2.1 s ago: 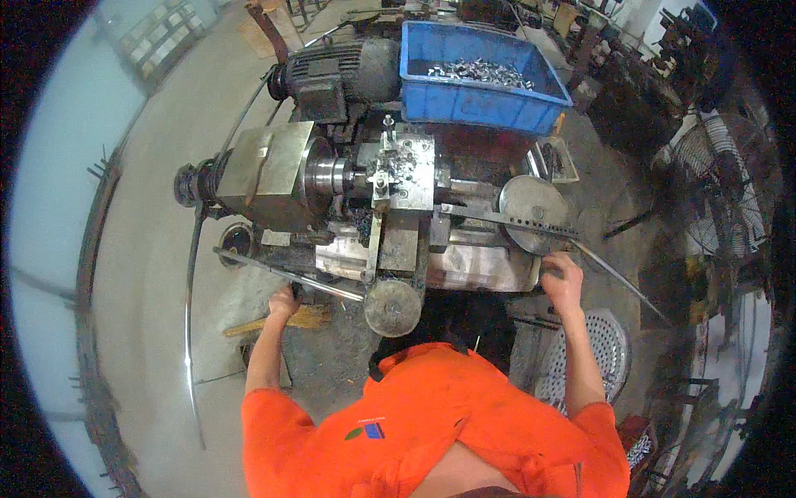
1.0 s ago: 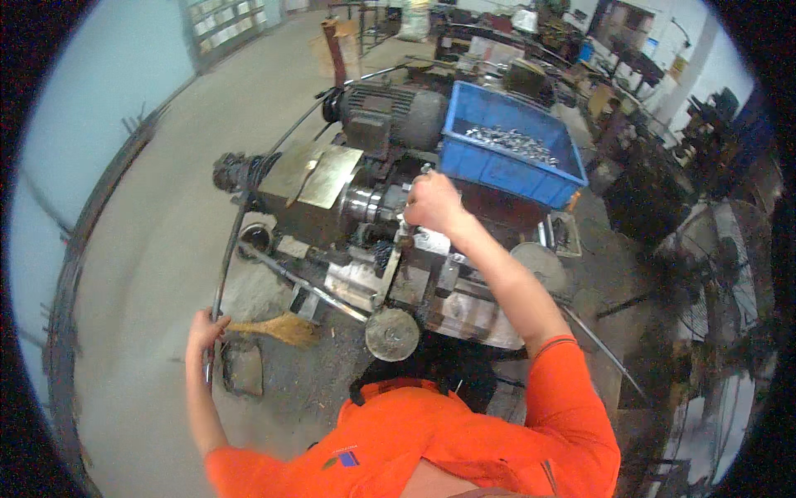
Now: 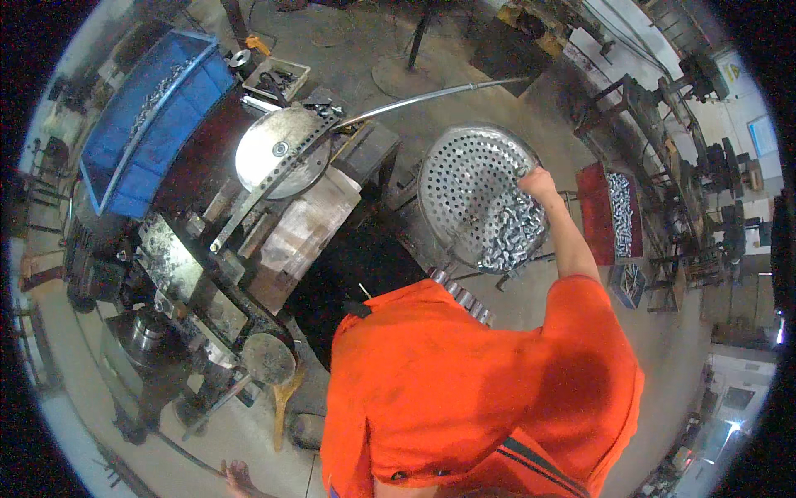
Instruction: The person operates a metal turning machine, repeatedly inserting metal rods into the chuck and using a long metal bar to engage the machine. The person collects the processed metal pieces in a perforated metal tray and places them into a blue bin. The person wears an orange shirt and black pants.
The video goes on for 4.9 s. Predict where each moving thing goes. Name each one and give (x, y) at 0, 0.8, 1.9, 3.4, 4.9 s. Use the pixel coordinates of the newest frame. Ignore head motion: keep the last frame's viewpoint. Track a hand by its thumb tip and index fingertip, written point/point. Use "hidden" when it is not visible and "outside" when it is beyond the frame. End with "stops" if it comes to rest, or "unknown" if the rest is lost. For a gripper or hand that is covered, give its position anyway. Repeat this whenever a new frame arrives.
long steel chuck lever: (180, 451) (193, 450) (202, 439) (225, 477) (225, 477)
steel carriage feed lever with large disc: (429, 95) (429, 95) (429, 95) (429, 95) (394, 194)
steel tool block carriage: (170, 258) (170, 258) (170, 258) (170, 258) (155, 283)
small metal workpiece: hidden hidden (171, 274) (159, 306) (159, 306)
left hand: (227, 472)/(222, 463) (235, 469)/(233, 462) (247, 463)/(240, 468) (231, 449)/(227, 455) (198, 412)/(211, 411)
right hand: (524, 179)/(532, 177) (494, 187)/(503, 185) (194, 269)/(185, 279) (192, 274)/(180, 270) (443, 223)/(444, 220)

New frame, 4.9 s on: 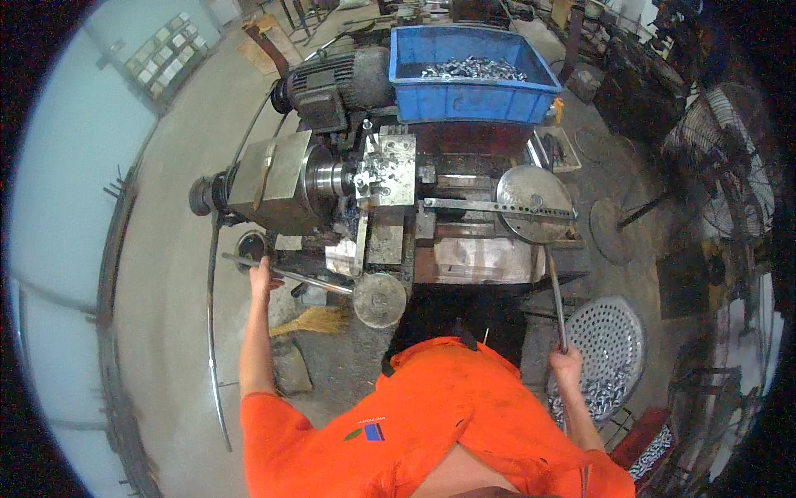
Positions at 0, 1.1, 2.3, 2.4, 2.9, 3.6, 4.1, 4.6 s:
long steel chuck lever: (210, 305) (210, 305) (214, 287) (216, 293) (222, 286) (236, 265) (235, 259) (208, 252)
steel carriage feed lever with large disc: (557, 305) (628, 271) stops
small metal workpiece: (354, 179) (354, 179) (346, 179) (342, 181) (343, 180) (364, 166) (521, 172) hidden
left hand: (266, 255)/(272, 266) (298, 290)/(289, 288) (207, 314)/(199, 308) (215, 332)/(206, 331) (223, 332)/(219, 339) (252, 341)/(240, 342) (243, 312)/(242, 312) (233, 297)/(233, 300)
right hand: (555, 355)/(556, 354) (560, 315)/(576, 292) (350, 187)/(349, 179) (346, 193)/(350, 185) (348, 195)/(353, 188) (369, 165)/(374, 156) (527, 197)/(521, 170) (621, 368)/(621, 368)

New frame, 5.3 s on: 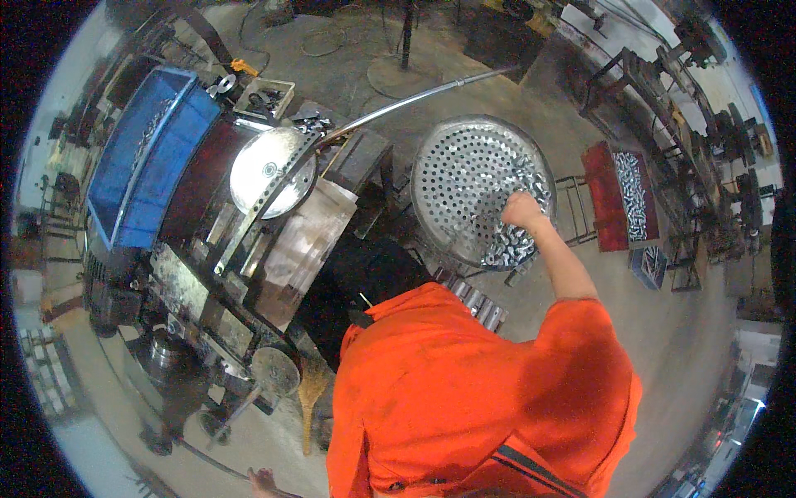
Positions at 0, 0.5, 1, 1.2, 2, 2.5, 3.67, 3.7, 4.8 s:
long steel chuck lever: (211, 461) (216, 462) (236, 472) (235, 471) (236, 491) stops
steel carriage feed lever with large disc: (420, 96) (420, 96) (420, 96) (420, 96) (420, 96) (420, 96) (386, 199) (384, 199) (399, 102)
steel tool block carriage: (182, 281) (182, 281) (182, 281) (182, 281) (182, 281) (182, 281) (172, 299) (172, 299) (177, 288)
small metal workpiece: hidden (324, 198) (173, 316) (177, 316) (173, 314) (177, 326) stops
left hand: (253, 465)/(257, 466) (256, 469)/(260, 468) (295, 477)/(288, 485) (294, 477)/(290, 484) outside (281, 397)/(272, 402) (221, 424)/(233, 421) (221, 424)/(233, 422) (273, 388)/(275, 397)
right hand: (507, 213)/(513, 206) (344, 210)/(326, 214) (186, 328)/(182, 322) (185, 331)/(182, 323) (171, 328)/(167, 325) (334, 154)/(323, 151) (437, 226)/(441, 219) (437, 226)/(440, 219) (407, 183)/(397, 169)

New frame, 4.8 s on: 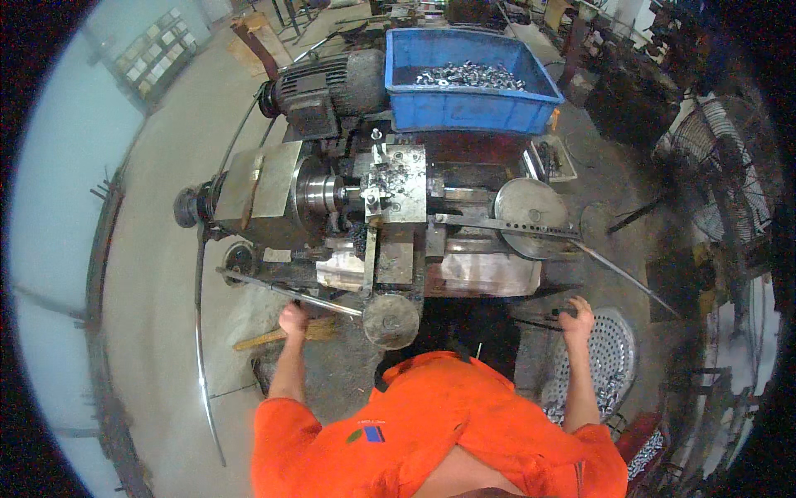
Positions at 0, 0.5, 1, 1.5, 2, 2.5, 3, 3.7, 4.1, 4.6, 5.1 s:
long steel chuck lever: (198, 311) (198, 311) (193, 315) (186, 310) (215, 303) (208, 286) (199, 277) (194, 300) (227, 290) (215, 302) (220, 304)
small metal workpiece: (353, 194) (353, 194) (340, 192) (329, 195) (341, 189) (471, 194) hidden hidden hidden hidden hidden
small metal workpiece: hidden hidden hidden hidden hidden hidden hidden hidden hidden (608, 344) (401, 196)
left hand: (304, 302)/(294, 307) (297, 318)/(286, 312) (202, 366)/(193, 369) (192, 363)/(191, 372) (237, 365)/(232, 367) (223, 333)/(223, 331) (220, 322)/(223, 321) (207, 338)/(209, 332) (240, 332)/(244, 332) (230, 339)/(233, 334) (241, 357)/(226, 352)
right hand: (567, 315)/(573, 301) (528, 240)/(523, 222) (348, 206)/(345, 196) (338, 212)/(339, 200) (352, 200)/(354, 191) (489, 199)/(488, 162) (618, 372)/(623, 373) (609, 354)/(613, 360) (617, 361)/(621, 360) (613, 332)/(609, 332) (420, 208)/(398, 200)

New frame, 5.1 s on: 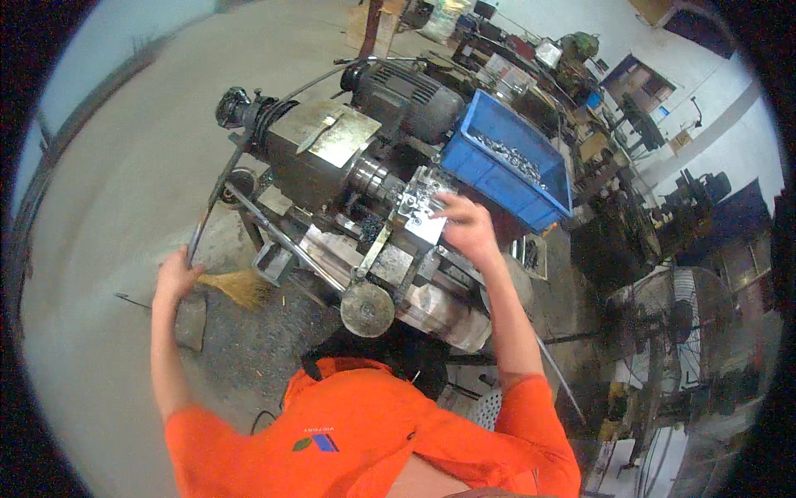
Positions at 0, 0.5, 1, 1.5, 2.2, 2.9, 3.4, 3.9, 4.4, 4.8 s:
long steel chuck lever: (208, 209) (203, 221) (162, 203) (169, 204) stops
steel carriage feed lever with large disc: (562, 380) (562, 380) (562, 380) (562, 380) (549, 371) (493, 379) (532, 375) (563, 360) stops
small metal workpiece: (438, 215) (385, 184) (394, 186) (386, 188) stops
left hand: (198, 269)/(186, 255) (189, 287)/(179, 281) (127, 240)/(124, 235) (226, 249)/(220, 245) (235, 218)/(231, 219) (258, 202)/(256, 214) (257, 203)/(256, 219) (256, 250)/(244, 242) (262, 270)/(253, 259) (230, 251)/(229, 242)
right hand: (448, 232)/(435, 216) (387, 184)/(388, 187) (393, 178)/(396, 184) (503, 275)/(500, 267) (545, 387)/(555, 383) (470, 423)/(469, 424) (529, 401)/(541, 398) (499, 383)/(518, 372) (504, 371)/(510, 362) (459, 246)/(459, 229)

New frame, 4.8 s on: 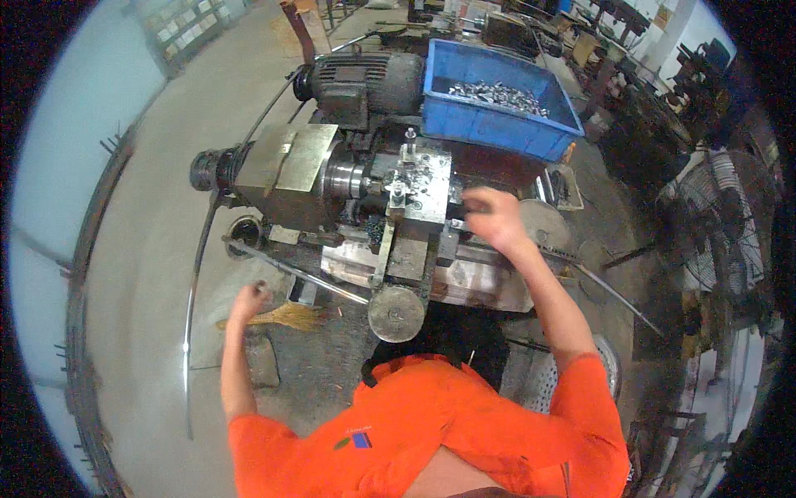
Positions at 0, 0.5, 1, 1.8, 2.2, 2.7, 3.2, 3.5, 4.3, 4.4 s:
long steel chuck lever: (194, 284) (193, 265) (223, 257) (215, 246) (206, 228) (202, 250) (225, 252) (227, 256) (230, 277) (230, 274)
small metal workpiece: (373, 183) (369, 183) (363, 183) (511, 262) hidden hidden hidden hidden hidden hidden
small metal workpiece: hidden hidden hidden hidden hidden hidden hidden (604, 347) (377, 179) (374, 176)
left hand: (267, 293)/(264, 284) (193, 315)/(185, 318) (234, 327)/(221, 332) (226, 287)/(228, 285) (221, 274)/(222, 277) (208, 287)/(208, 292) (231, 294)/(233, 293) (234, 297)/(236, 295) (240, 342)/(228, 339) (238, 339)/(229, 340)
right hand: (472, 217)/(468, 198) (375, 198)/(380, 189) (371, 200)/(372, 190) (502, 291)/(510, 264) (579, 415)/(588, 412) (583, 399)/(588, 400) (584, 398)/(587, 399) (610, 351)/(603, 351) (379, 194)/(383, 185) (376, 181)/(380, 178)

